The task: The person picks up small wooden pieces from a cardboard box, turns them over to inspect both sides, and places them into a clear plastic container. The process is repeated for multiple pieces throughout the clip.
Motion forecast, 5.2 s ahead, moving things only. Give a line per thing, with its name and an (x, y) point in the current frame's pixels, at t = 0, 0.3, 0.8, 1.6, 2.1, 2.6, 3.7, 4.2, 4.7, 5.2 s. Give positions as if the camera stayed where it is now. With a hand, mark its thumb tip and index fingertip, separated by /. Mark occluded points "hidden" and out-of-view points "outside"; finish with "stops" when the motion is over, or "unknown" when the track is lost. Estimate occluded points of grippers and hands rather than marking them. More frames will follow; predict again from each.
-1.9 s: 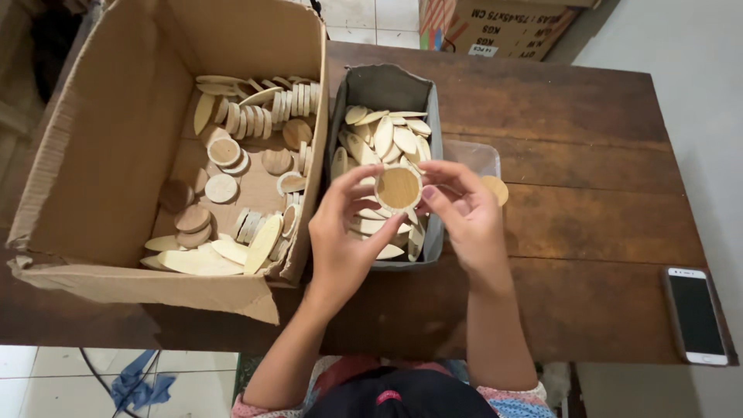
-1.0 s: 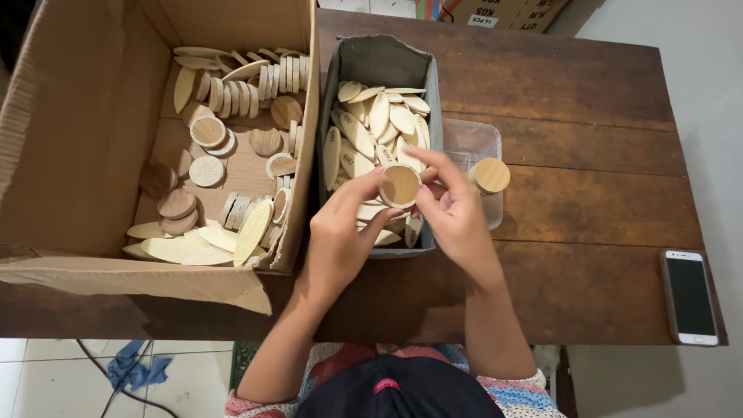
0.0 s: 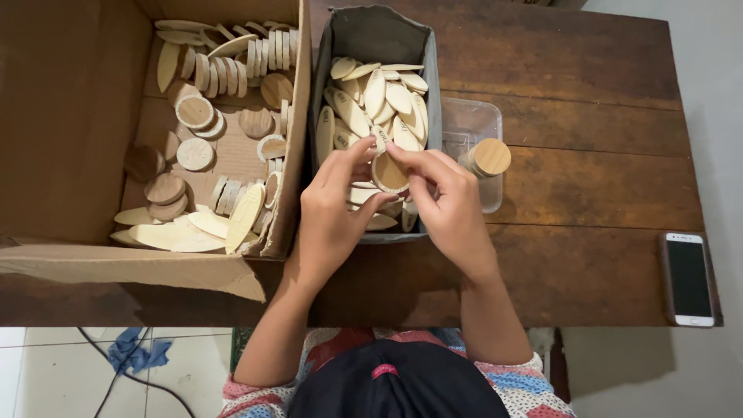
yellowish wooden disc with pale rim: (390, 172) (391, 169) (392, 163) (403, 169) (397, 175) (397, 179) (495, 148) (490, 152) stops
left hand: (393, 190)/(372, 139) (393, 190)/(385, 154) (392, 191)/(364, 135) (398, 193)/(381, 152) (395, 197)/(380, 166) (391, 198)/(385, 179) (377, 238)/(364, 213) (255, 251)/(232, 241) (180, 111)/(174, 132) (195, 159)/(191, 133)
right hand: (418, 170)/(391, 154) (416, 168)/(411, 141) (417, 163)/(414, 140) (422, 175)/(427, 174) (422, 176)/(422, 138) (415, 186)/(415, 158) (492, 168)/(519, 132) (483, 171)/(503, 137) (492, 172)/(524, 142) (496, 174)/(515, 149)

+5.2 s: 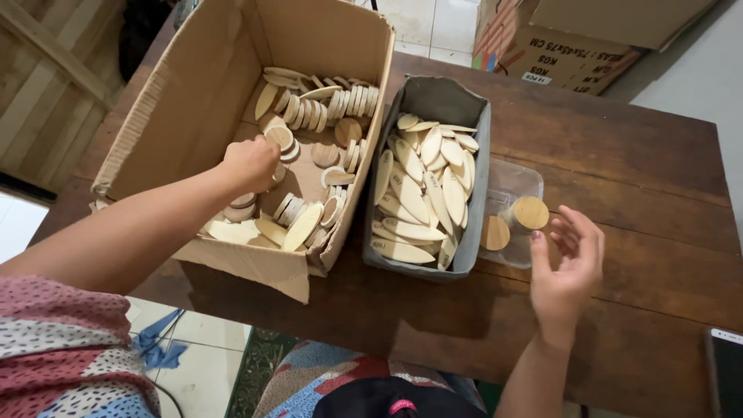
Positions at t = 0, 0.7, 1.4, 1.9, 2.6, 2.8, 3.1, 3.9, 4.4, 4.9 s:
wooden disc with whitish face: (274, 174) (344, 117) (454, 220) (451, 222) (445, 213) (458, 210) (460, 208) (456, 212) (456, 221) (500, 217)
left hand: (269, 178)/(271, 157) (341, 147)/(334, 103) (442, 226)/(445, 195) (446, 218)/(444, 199) (453, 221)/(444, 193) (441, 213)/(438, 199) (442, 213)/(439, 207) (443, 231)/(435, 199) (439, 224)/(436, 218) (463, 242)/(460, 214)
right hand: (541, 231)/(562, 211) (536, 231)/(560, 208) (477, 216)/(470, 197) (465, 214)/(465, 201) (468, 211)/(464, 201) (482, 212)/(478, 204) (487, 214)/(485, 205) (477, 231)/(489, 209) (474, 225)/(480, 215) (486, 236)/(514, 204)

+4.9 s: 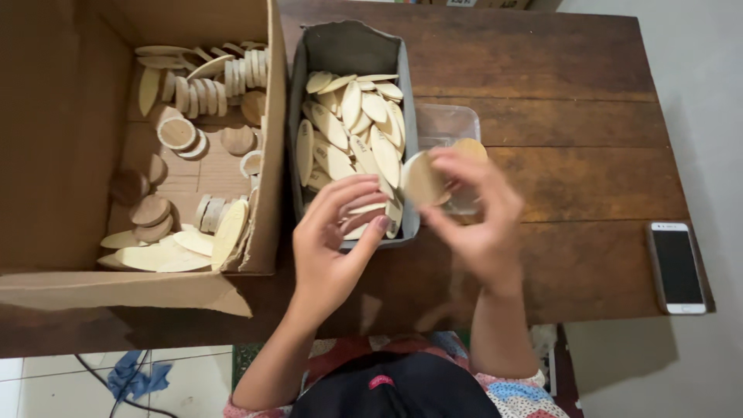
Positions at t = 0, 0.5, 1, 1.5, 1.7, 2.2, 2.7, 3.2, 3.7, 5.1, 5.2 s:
golden-brown wooden disc with pale rim: (176, 132) (176, 132) (176, 132) (176, 132) (182, 138) (136, 70) (368, 197) (371, 187) (377, 190) (377, 198) (377, 197)
left hand: (387, 217)/(377, 187) (338, 251)/(335, 236) (283, 273)/(275, 265) (163, 132)/(163, 116) (189, 154)/(177, 124) (172, 108)/(131, 26) (374, 222)/(352, 177) (360, 213)/(344, 178) (365, 205)/(354, 184) (361, 200)/(357, 182) (361, 203)/(367, 178)
right hand: (412, 203)/(432, 162) (430, 206)/(437, 182) (426, 211)/(434, 188) (439, 199)/(447, 181) (442, 197)/(449, 181) (425, 196)/(425, 184) (387, 210)/(394, 167) (395, 196)/(396, 178) (392, 189)/(392, 181) (391, 175)/(389, 177) (394, 173)/(393, 183)

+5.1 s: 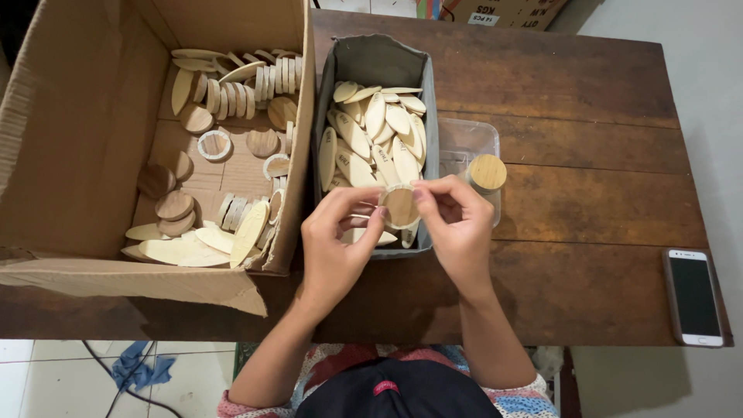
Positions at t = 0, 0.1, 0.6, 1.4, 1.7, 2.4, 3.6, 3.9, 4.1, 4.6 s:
golden-brown wooden disc with pale rim: (401, 207) (400, 206) (394, 202) (393, 198) (397, 196) (444, 173) (496, 171) stops
left hand: (384, 208)/(381, 190) (383, 211)/(391, 186) (396, 222)/(384, 176) (379, 201)/(379, 185) (380, 202)/(382, 178) (381, 230)/(375, 198) (357, 249)/(360, 232) (354, 257)/(356, 242) (344, 273)/(347, 256) (175, 140)/(159, 162)
right hand: (415, 186)/(412, 187) (417, 184)/(415, 193) (398, 206)/(407, 180) (411, 204)/(409, 189) (419, 197)/(417, 185) (429, 192)/(453, 152) (480, 186)/(500, 154) (479, 184)/(498, 152) (476, 186)/(496, 153) (510, 179)/(529, 154)

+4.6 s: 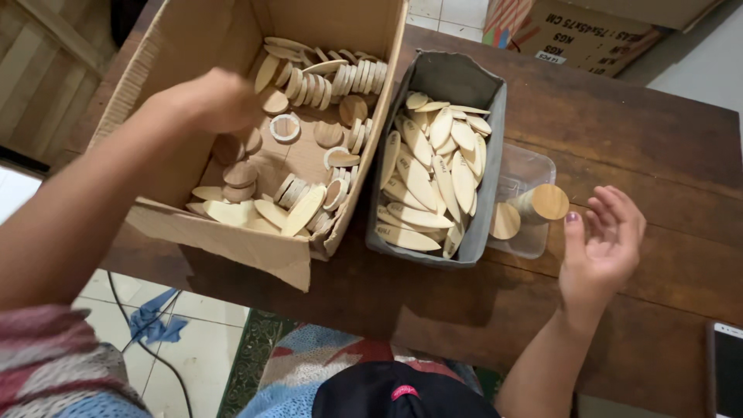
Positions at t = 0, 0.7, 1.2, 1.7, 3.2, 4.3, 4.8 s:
brown wooden disc with pale rim: (228, 150) (302, 81) (477, 233) (470, 191) (469, 205) stops
left hand: (262, 115)/(242, 132) (317, 91)/(315, 87) (459, 221)/(463, 207) (454, 211)/(448, 175) (457, 218)/(454, 187) (451, 224)/(447, 187) (452, 222)/(452, 182)
right hand: (575, 212)/(601, 192) (566, 211)/(577, 197) (463, 232)/(497, 194) (475, 210)/(495, 187) (491, 207)/(495, 191) (482, 201)/(478, 183) (482, 202)/(476, 182)

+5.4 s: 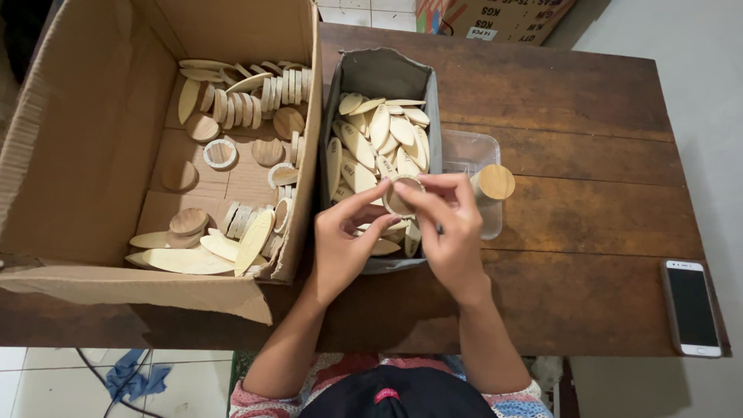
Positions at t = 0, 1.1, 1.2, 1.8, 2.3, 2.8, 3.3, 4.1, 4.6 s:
brown wooden disc with pale rim: (403, 196) (401, 192) (404, 191) (407, 195) (402, 197) (405, 215) (466, 201) (444, 209) (444, 209)
left hand: (397, 215)/(387, 176) (390, 207)/(379, 174) (383, 203)/(380, 175) (383, 201)/(386, 184) (379, 200)/(380, 181) (387, 214)/(385, 195) (376, 211)/(389, 195) (266, 294)/(300, 282) (182, 189)/(155, 157)
right hand: (418, 196)/(400, 184) (420, 202)/(422, 188) (426, 197)/(425, 187) (433, 195)/(429, 187) (427, 198)/(423, 180) (387, 235)/(405, 180) (460, 226)/(464, 165) (467, 225)/(483, 187) (487, 227)/(510, 200)

